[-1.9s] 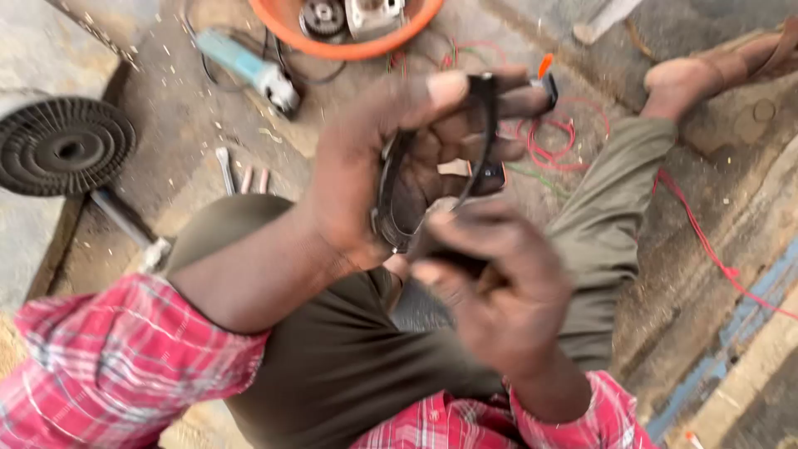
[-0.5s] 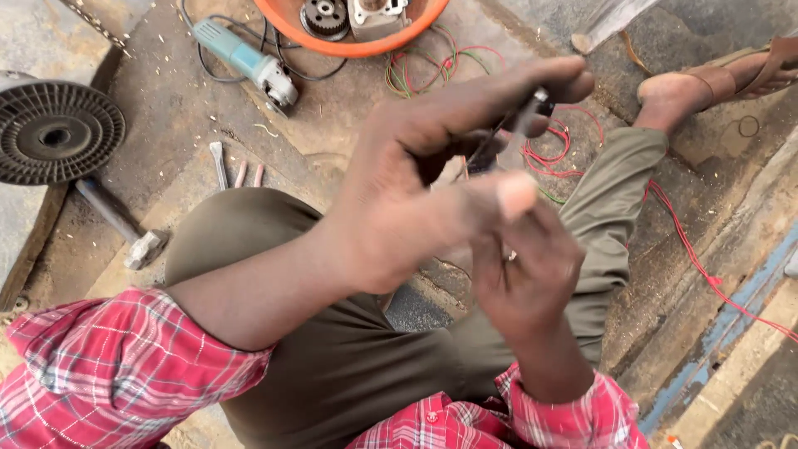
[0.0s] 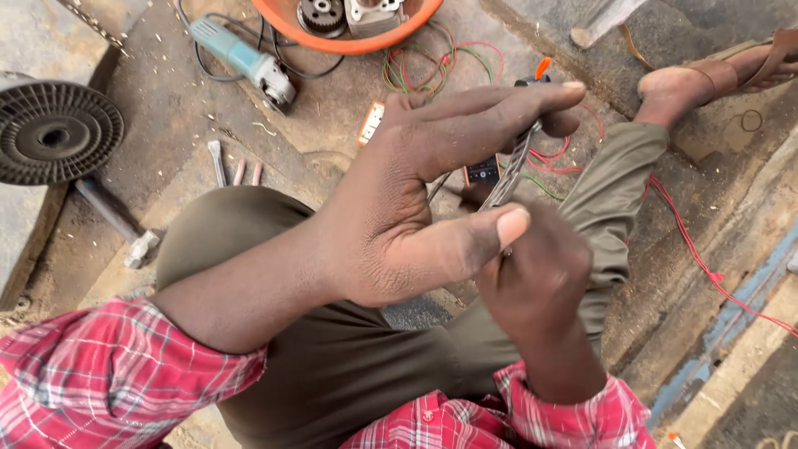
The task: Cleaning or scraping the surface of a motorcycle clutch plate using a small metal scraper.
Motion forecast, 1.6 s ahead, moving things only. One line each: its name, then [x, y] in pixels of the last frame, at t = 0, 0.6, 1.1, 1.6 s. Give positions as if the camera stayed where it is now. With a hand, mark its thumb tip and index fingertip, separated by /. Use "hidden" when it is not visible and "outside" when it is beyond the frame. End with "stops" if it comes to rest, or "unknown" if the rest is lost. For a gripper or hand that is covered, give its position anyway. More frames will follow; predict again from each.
black clutch plate ring: [509, 172] [509, 179] [420, 69] [564, 107]
orange metal scraper blade: hidden [541, 273] [538, 306] [642, 301]
left hand: [508, 235]/[547, 98] [504, 234]/[560, 123] [435, 101]/[479, 66] [587, 48]/[719, 4]
right hand: [477, 227]/[493, 218] [461, 234]/[466, 221] [481, 260]/[474, 240] [601, 303]/[637, 265]

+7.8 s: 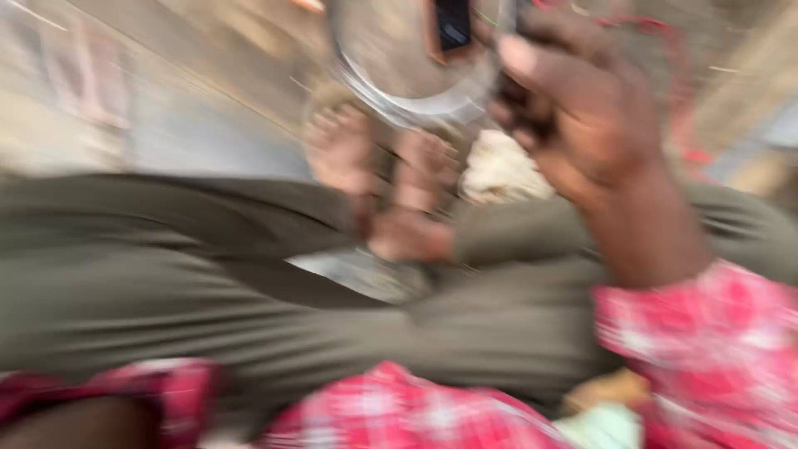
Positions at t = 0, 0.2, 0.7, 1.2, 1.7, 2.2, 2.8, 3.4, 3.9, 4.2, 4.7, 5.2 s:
black clutch plate ring: [418, 37] [458, 7] [417, 2] outside outside outside outside outside outside outside outside outside
orange metal scraper blade: hidden hidden [507, 140] [626, 7] [487, 131] [559, 23] [540, 85] [488, 105] [497, 110] [483, 114] stops
right hand: [532, 47]/[523, 52] [534, 25]/[528, 29] [525, 10]/outside [561, 23]/[531, 23] [490, 41]/[471, 26] outside [438, 79]/[448, 24] [415, 93]/[423, 56] [410, 99]/[415, 66] [402, 101]/[406, 73] [411, 99]/[413, 64] [412, 109]/[417, 74]

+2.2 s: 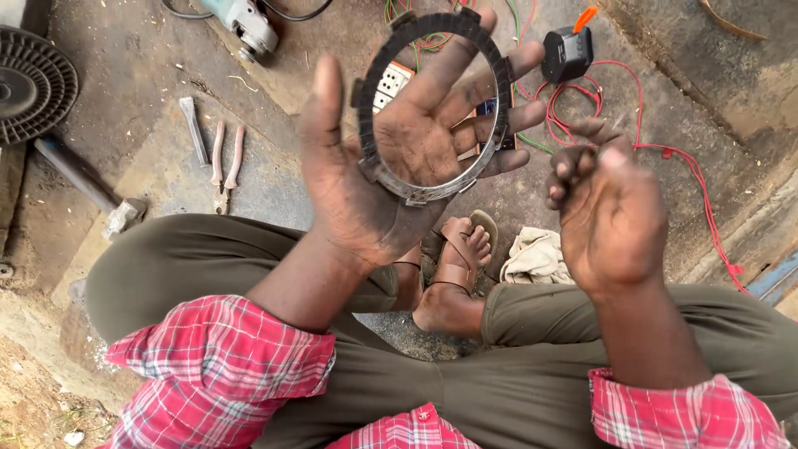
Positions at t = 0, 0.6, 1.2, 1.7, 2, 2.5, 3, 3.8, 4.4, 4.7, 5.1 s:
black clutch plate ring: [433, 106] [454, 103] [461, 116] [451, 127] [440, 131] [438, 133] [435, 139] [431, 138] [429, 143] [433, 144] [430, 130]
orange metal scraper blade: [586, 160] [569, 207] [530, 217] [537, 219] [526, 222] [528, 218] [527, 219] [539, 220] [555, 217] [556, 220] [535, 229]
left hand: [316, 57]/[484, 28] [384, 105]/[473, 13] [412, 139]/[482, 24] [421, 123]/[455, 32] [418, 127]/[463, 32] [403, 126]/[465, 43] [388, 119]/[461, 49] [368, 113]/[461, 47] [364, 114]/[471, 44] [367, 121]/[487, 54] [353, 108]/[477, 56]
right hand: [611, 141]/[577, 134] [492, 195]/[500, 162] [474, 204]/[482, 181] [470, 207]/[475, 186] [464, 209]/[468, 190] [471, 208]/[474, 185] [471, 214]/[476, 191] [477, 210]/[481, 190] [478, 210]/[484, 188] [475, 214]/[483, 191] [470, 218]/[476, 194]

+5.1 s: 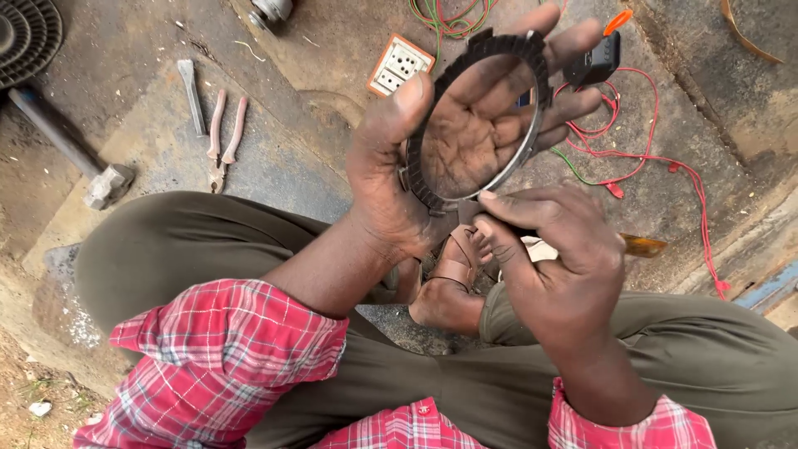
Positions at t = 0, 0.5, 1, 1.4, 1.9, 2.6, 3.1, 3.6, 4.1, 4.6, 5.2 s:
black clutch plate ring: [478, 118] [482, 126] [488, 140] [482, 143] [514, 148] [518, 152] [520, 159] [521, 165] [537, 198] [540, 201] [490, 143]
orange metal scraper blade: [561, 231] [592, 226] [617, 205] [605, 237] [644, 260] [668, 242] [655, 243] [634, 253] [661, 265] [659, 262] [626, 268]
left hand: [408, 87]/[530, 47] [418, 91]/[536, 45] [436, 109]/[553, 60] [434, 111]/[546, 71] [495, 168]/[562, 101] [500, 170]/[573, 103] [495, 180]/[571, 108] [497, 183]/[576, 112] [526, 254]/[599, 158] [512, 251]/[602, 168] [439, 95]/[543, 67]
right hand: [494, 214]/[505, 191] [510, 203]/[520, 180] [521, 187]/[535, 168] [520, 207]/[528, 193] [519, 213]/[523, 204] [516, 223]/[520, 208] [503, 222]/[515, 210] [498, 235]/[505, 207] [497, 247]/[516, 221] [495, 246]/[514, 226] [490, 242]/[509, 203]

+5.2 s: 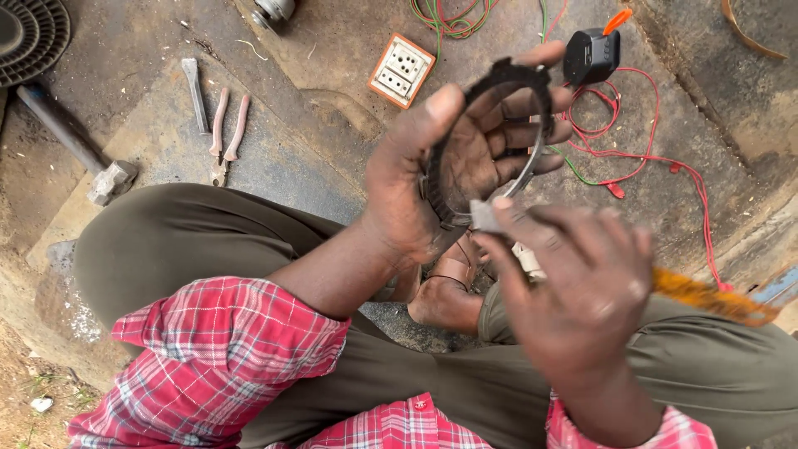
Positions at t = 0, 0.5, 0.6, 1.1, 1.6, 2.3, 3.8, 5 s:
black clutch plate ring: [486, 142] [477, 134] [481, 133] [488, 135] [497, 145] [490, 145] [492, 154] [486, 166]
orange metal scraper blade: [623, 268] [580, 252] [563, 247] [558, 246] [556, 242] [568, 250] [574, 253] [577, 257]
left hand: [435, 93]/[540, 65] [420, 86]/[520, 47] [422, 86]/[520, 56] [422, 86]/[522, 60] [435, 88]/[536, 69] [434, 94]/[538, 71] [454, 89]/[548, 79] [454, 94]/[549, 101]
right hand: [487, 242]/[506, 203] [476, 239]/[493, 199] [473, 241]/[490, 199] [467, 241]/[487, 200] [466, 243]/[484, 201] [471, 246]/[489, 205] [468, 252]/[473, 206] [465, 253]/[458, 216]

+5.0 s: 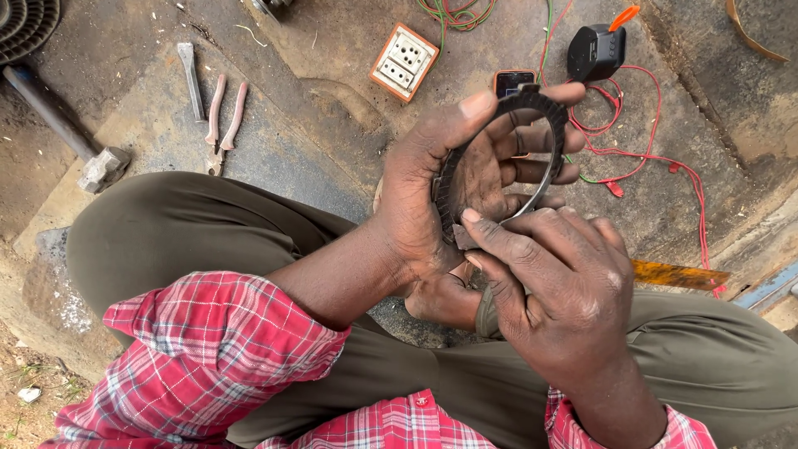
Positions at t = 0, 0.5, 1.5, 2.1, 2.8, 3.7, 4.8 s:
black clutch plate ring: [500, 166] [501, 159] [498, 170] [508, 185] [512, 170] [505, 176] [496, 162]
orange metal scraper blade: [591, 262] [578, 273] [579, 284] [616, 253] [581, 287] [558, 284] [562, 292]
left hand: [472, 90]/[567, 102] [448, 98]/[563, 87] [454, 114]/[565, 96] [490, 115]/[575, 134] [480, 108]/[573, 111] [478, 111]/[566, 115] [452, 116]/[553, 90]
right hand: [474, 255]/[470, 216] [472, 268]/[476, 224] [468, 268]/[466, 226] [495, 259]/[467, 225] [478, 264]/[483, 227] [467, 270]/[468, 228] [465, 270]/[474, 231]

